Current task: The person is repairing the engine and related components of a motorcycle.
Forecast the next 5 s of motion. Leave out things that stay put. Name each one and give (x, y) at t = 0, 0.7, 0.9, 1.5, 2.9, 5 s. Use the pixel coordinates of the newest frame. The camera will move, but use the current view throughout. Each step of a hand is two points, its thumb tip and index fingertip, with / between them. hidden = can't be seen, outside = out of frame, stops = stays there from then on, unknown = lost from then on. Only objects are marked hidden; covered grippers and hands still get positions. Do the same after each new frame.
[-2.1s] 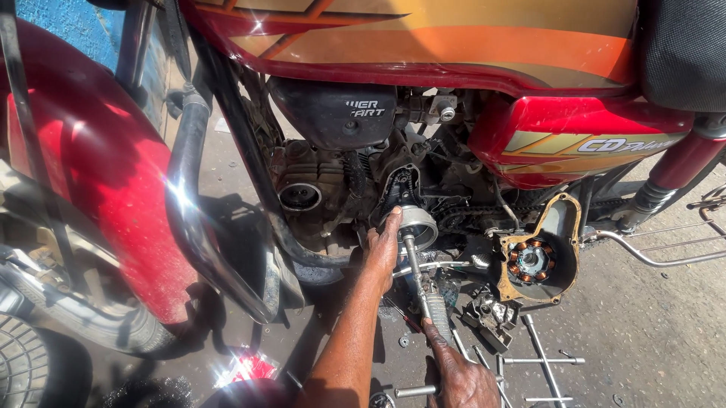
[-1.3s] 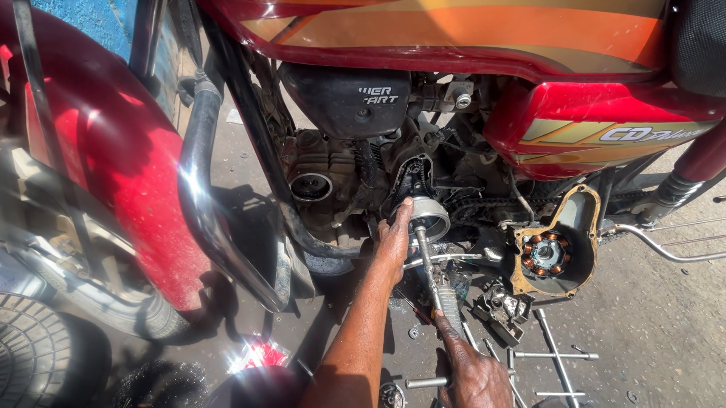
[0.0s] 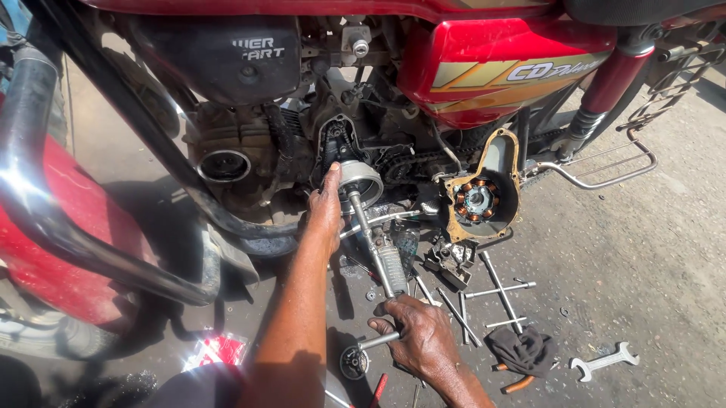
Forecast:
steel T-handle socket wrench: (377, 263) (382, 263) (380, 257) (377, 257) (404, 278) outside
round silver flywheel rotor: (357, 184) (360, 185) (358, 182) (354, 179) (362, 198) (362, 198)
left hand: (336, 166)/(329, 191) (373, 173)/(350, 186) (373, 173)/(348, 185) (367, 173)/(350, 185) (340, 205)/(325, 212) (89, 124)/(68, 132)
right hand: (372, 328)/(387, 317) (373, 333)/(398, 331) (383, 325)/(392, 327) (388, 330)/(389, 329) (400, 317)/(399, 291) unknown

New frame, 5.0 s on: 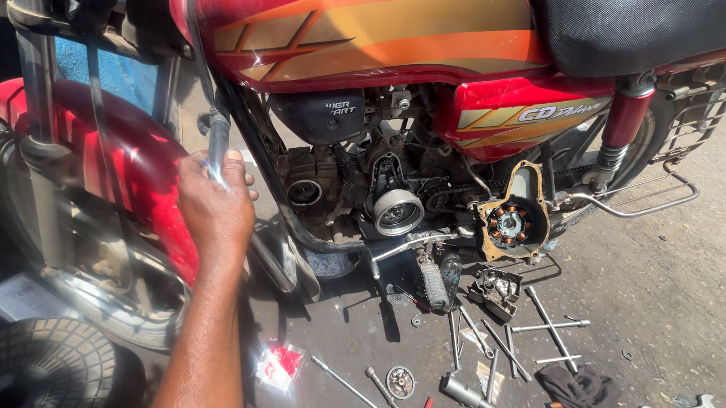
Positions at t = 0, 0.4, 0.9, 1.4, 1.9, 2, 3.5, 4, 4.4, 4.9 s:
light grey-beige rag: hidden (427, 360) (441, 340) (398, 361) (488, 401) (479, 374) outside outside hidden hidden
dark grey rag: (576, 386) (576, 386) (576, 386) (576, 386) (576, 386) (576, 386) (576, 386) (542, 360) (538, 374) (488, 312)
left hand: (234, 151)/(219, 157) (393, 278)/(367, 248) (445, 376)/(427, 325) (414, 295)/(408, 310) (487, 359)/(480, 339) (471, 327)/(456, 316) unknown

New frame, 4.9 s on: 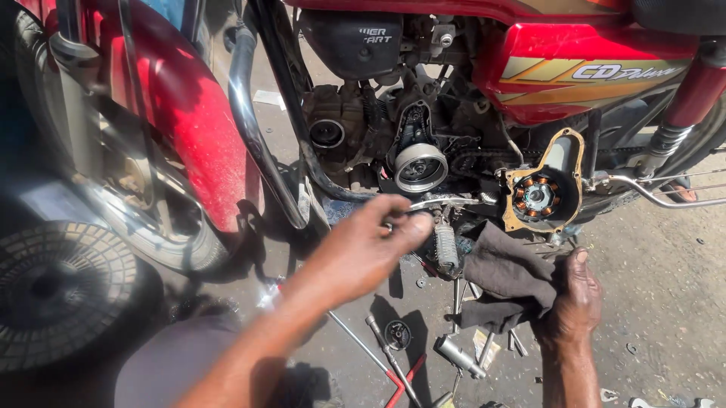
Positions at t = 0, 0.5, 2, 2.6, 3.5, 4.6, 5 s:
dark grey rag: (508, 278) (385, 239) hidden hidden hidden hidden hidden
large open-end spanner: hidden hidden (592, 295) (448, 270) (453, 184) (454, 188) (486, 219)
left hand: (428, 222)/(403, 205) (416, 243)/(407, 245) (402, 314)/(401, 320) (439, 220)/(449, 226) (385, 167)/(384, 192) (393, 160)/(406, 174) (394, 162)/(392, 191)
right hand: (585, 254)/(558, 268) (399, 270)/(413, 236) (606, 283)/(586, 280) (463, 266)/(448, 260) (463, 181)/(456, 176) (446, 188)/(443, 179) (473, 226)/(478, 230)

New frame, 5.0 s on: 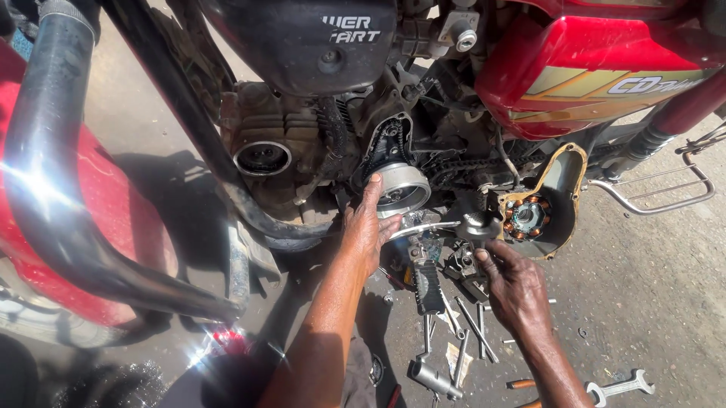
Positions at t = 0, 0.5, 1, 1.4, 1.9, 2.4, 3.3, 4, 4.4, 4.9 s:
large open-end spanner: (488, 244) (483, 269) (449, 220) (449, 204) (450, 204) (440, 204) (426, 222) stops
left hand: (376, 181)/(366, 204) (375, 181)/(348, 203) (376, 179)/(350, 202) (374, 180)/(356, 200) (376, 181)/(361, 196) (376, 178)/(362, 202) (394, 169)/(354, 194) (384, 181)/(379, 193) (389, 183)/(366, 197) (388, 180)/(369, 196)
right hand: (475, 255)/(477, 255) (482, 279)/(470, 259) (461, 226)/(455, 213) (454, 206)/(451, 193) (456, 206)/(453, 193) (436, 207)/(438, 200) (422, 223)/(431, 220) stops

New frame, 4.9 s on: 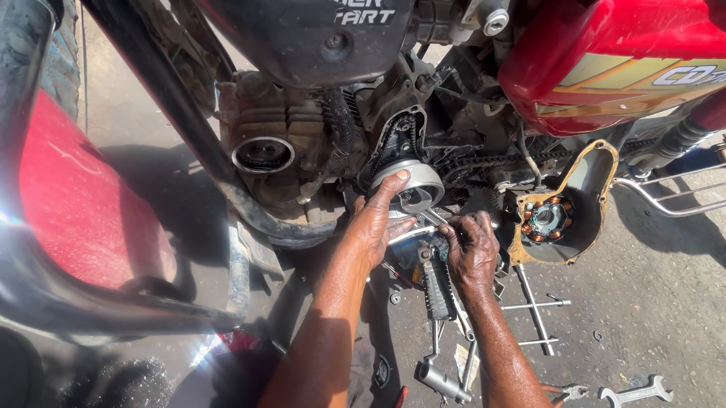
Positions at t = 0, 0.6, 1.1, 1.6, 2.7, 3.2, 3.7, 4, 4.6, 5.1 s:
large open-end spanner: (442, 224) (440, 227) (437, 221) (439, 222) (438, 209) stops
left hand: (402, 179)/(379, 194) (421, 217)/(431, 228) (419, 212)/(427, 223) (422, 206)/(429, 226) (413, 190)/(422, 204) stops
right hand: (441, 227)/(451, 224) (441, 229)/(446, 226) (436, 223)/(446, 224) (435, 223)/(447, 225) (477, 404)/(481, 406) (409, 403)/outside (482, 372)/(486, 371) (447, 374)/(445, 361) (404, 396)/(405, 396) outside/(402, 403)

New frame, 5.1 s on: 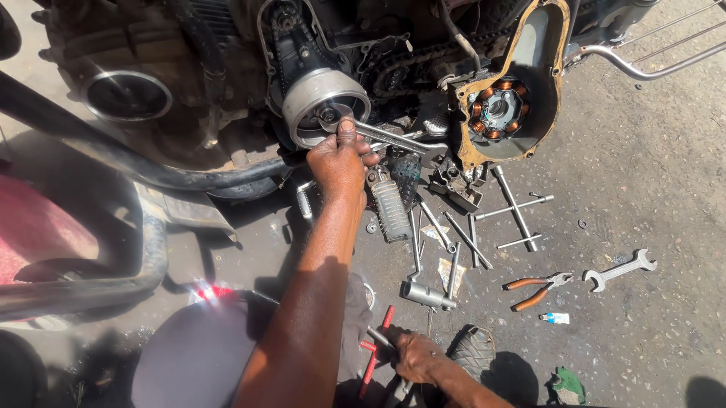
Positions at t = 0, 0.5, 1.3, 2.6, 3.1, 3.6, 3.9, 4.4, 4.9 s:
steel T-handle socket wrench: (386, 342) (480, 334) (391, 212) (382, 208) (388, 209) (376, 205) stops
large open-end spanner: (386, 136) (398, 140) (395, 141) (393, 158) (394, 166) (385, 164) stops
round silver flywheel rotor: (326, 109) (326, 109) (326, 109) (337, 112) (341, 110) (337, 110) stops
left hand: (350, 118)/(362, 139) (363, 121)/(374, 141) (360, 125)/(369, 140) (358, 133)/(366, 137) (363, 142)/(365, 146) (347, 151)/(344, 138) (335, 153)/(334, 146) (338, 156)/(343, 148) (340, 156)/(351, 151)
right hand: (402, 366)/(392, 338) (536, 349)/(515, 337) (412, 276)/(412, 234) (396, 264)/(402, 230) (399, 264)/(402, 229) (396, 265)/(398, 229) (390, 267)/(397, 232) (386, 270)/(399, 234) (374, 275)/(382, 241)

